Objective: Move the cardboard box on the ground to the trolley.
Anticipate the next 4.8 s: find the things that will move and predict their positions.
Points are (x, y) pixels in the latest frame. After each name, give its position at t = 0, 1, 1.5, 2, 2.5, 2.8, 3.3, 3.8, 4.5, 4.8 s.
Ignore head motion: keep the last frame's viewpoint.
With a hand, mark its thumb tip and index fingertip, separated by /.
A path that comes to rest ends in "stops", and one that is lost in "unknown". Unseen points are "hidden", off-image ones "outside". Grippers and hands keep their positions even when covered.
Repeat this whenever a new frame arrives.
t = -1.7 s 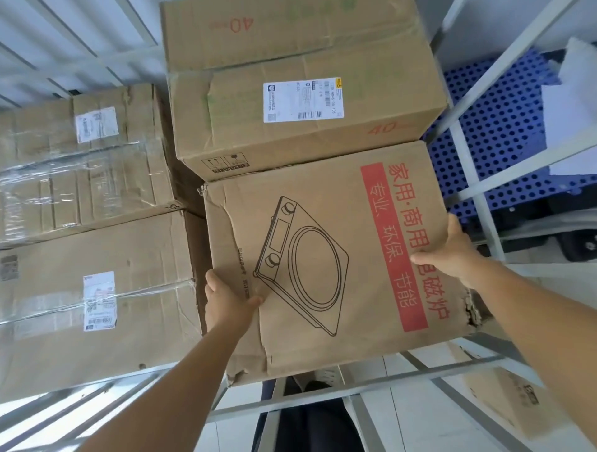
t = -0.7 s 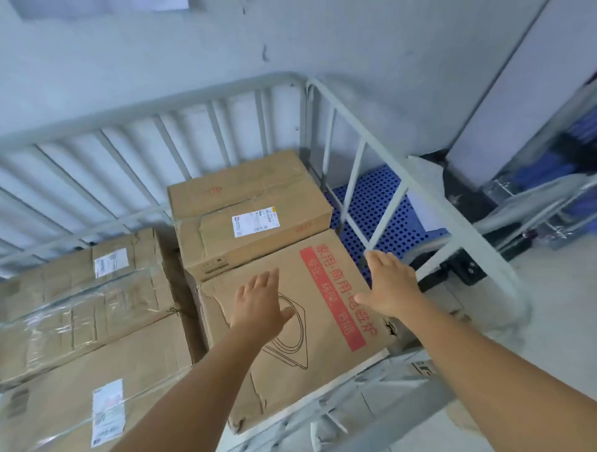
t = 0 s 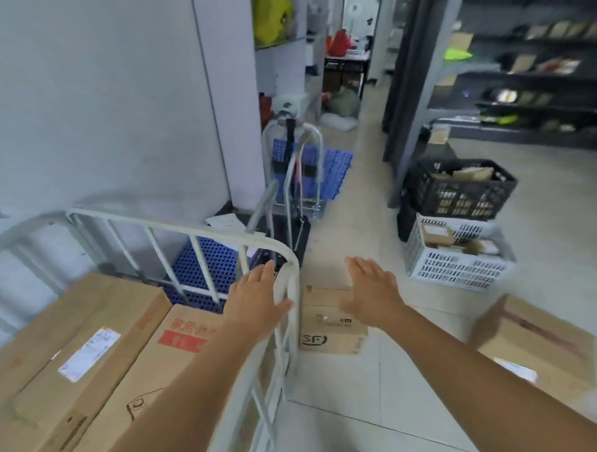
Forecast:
left hand: (293, 294)/(271, 253) outside unknown
right hand: (341, 297)/(348, 252) outside unknown

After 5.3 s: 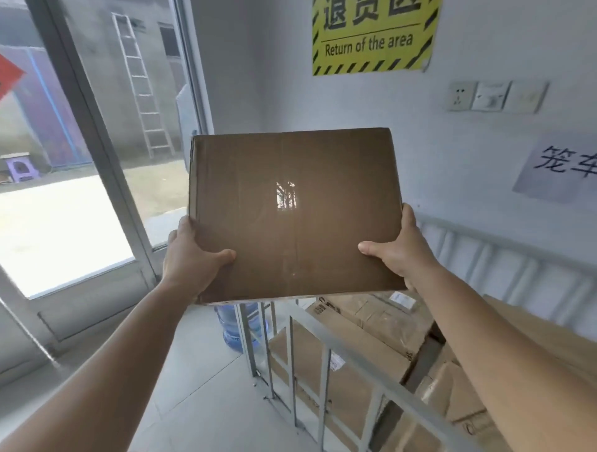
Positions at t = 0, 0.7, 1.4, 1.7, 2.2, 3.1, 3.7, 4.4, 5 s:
plain taped cardboard box: (297, 216) (552, 300) (593, 427) (587, 432) (581, 431) (590, 435) (590, 435) hidden hidden
left hand: (237, 253)/(204, 229) (445, 298)/(414, 262) (501, 408)/(473, 371) (500, 413)/(474, 378) (498, 420)/(475, 385) (400, 340)/(383, 297) (157, 412)/(133, 371) outside outside
right hand: (356, 244)/(398, 205) outside outside outside outside (452, 353)/(470, 314) (215, 386)/(231, 323) (74, 428)/(80, 379) (80, 442)/(85, 410)

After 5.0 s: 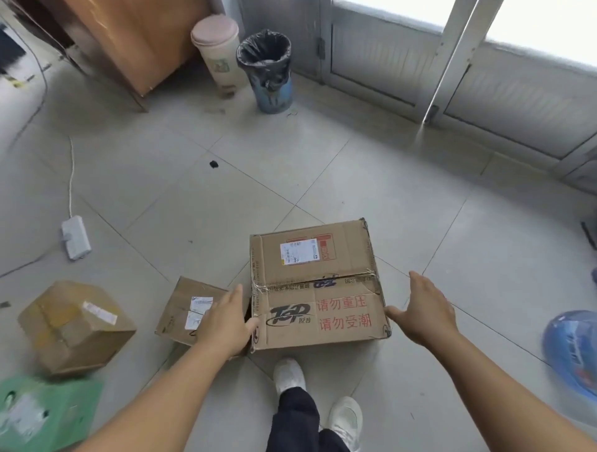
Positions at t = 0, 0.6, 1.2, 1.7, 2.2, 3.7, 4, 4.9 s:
cardboard box with TOP logo and red text: (317, 284) (319, 282) (322, 286) (324, 264) (349, 211) hidden hidden hidden
left hand: (257, 313)/(236, 279) (271, 295)/(246, 279) (275, 296)/(247, 279) (266, 273)/(235, 250) (244, 215)/(202, 173) unknown
right hand: (382, 302)/(414, 268) (350, 289)/(372, 275) (352, 289)/(375, 267) (367, 271)/(396, 244) (442, 231)/(525, 181) unknown

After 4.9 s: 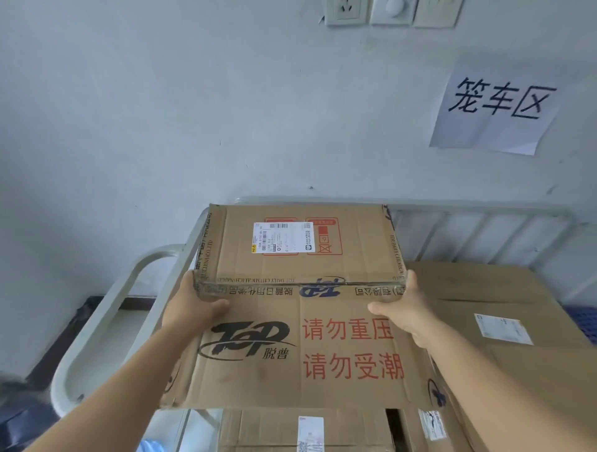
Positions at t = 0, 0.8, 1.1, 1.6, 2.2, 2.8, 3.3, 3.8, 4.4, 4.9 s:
left hand: (228, 303)/(208, 280) (260, 306)/(245, 289) (260, 308)/(249, 292) (264, 314)/(243, 293) (327, 318)/(315, 278) outside unknown
right hand: (363, 307)/(398, 279) (348, 314)/(372, 290) (347, 314)/(370, 290) (344, 311)/(368, 286) (373, 339)/(396, 296) outside unknown

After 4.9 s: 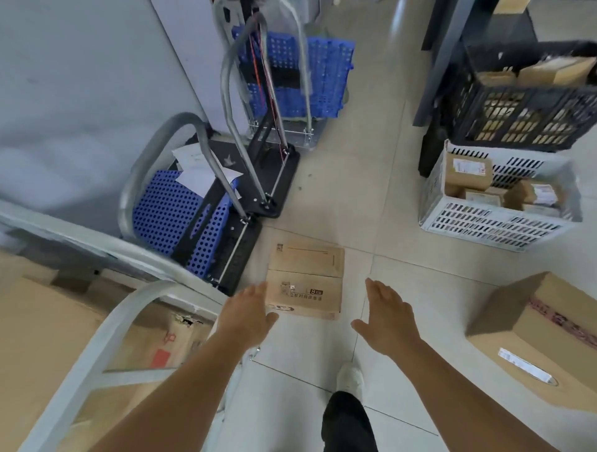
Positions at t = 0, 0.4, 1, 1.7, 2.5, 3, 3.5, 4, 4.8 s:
small SF cardboard box with QR codes: (305, 280) (305, 280) (308, 282) (320, 274) (343, 242) (316, 278) hidden hidden hidden
left hand: (278, 308)/(264, 275) (282, 278)/(270, 260) (285, 280)/(267, 263) (296, 276)/(271, 259) (298, 261)/(251, 224) (189, 356)/(51, 249) unknown
right hand: (351, 313)/(369, 273) (349, 276)/(362, 251) (324, 285)/(346, 264) (339, 276)/(351, 256) (390, 263)/(429, 215) (455, 333)/(577, 201) unknown

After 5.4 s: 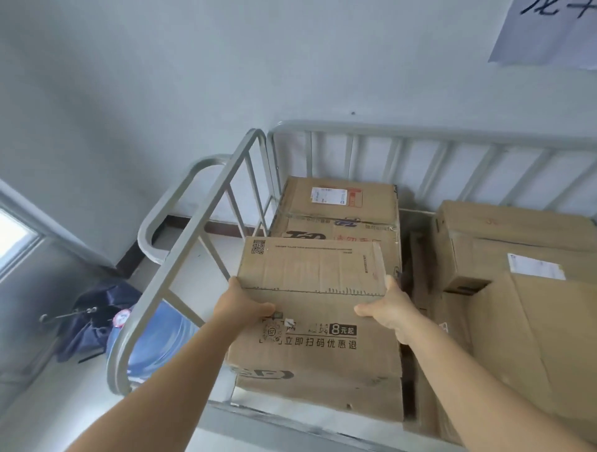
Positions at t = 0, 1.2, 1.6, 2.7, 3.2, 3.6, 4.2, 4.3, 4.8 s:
small SF cardboard box with QR codes: (315, 303) (287, 322) (287, 321) (287, 321) hidden hidden hidden hidden hidden
left hand: (275, 304)/(246, 285) (257, 328)/(239, 307) (277, 322)/(264, 287) outside unknown
right hand: (352, 311)/(372, 282) (316, 333)/(331, 318) (317, 326)/(338, 298) outside unknown

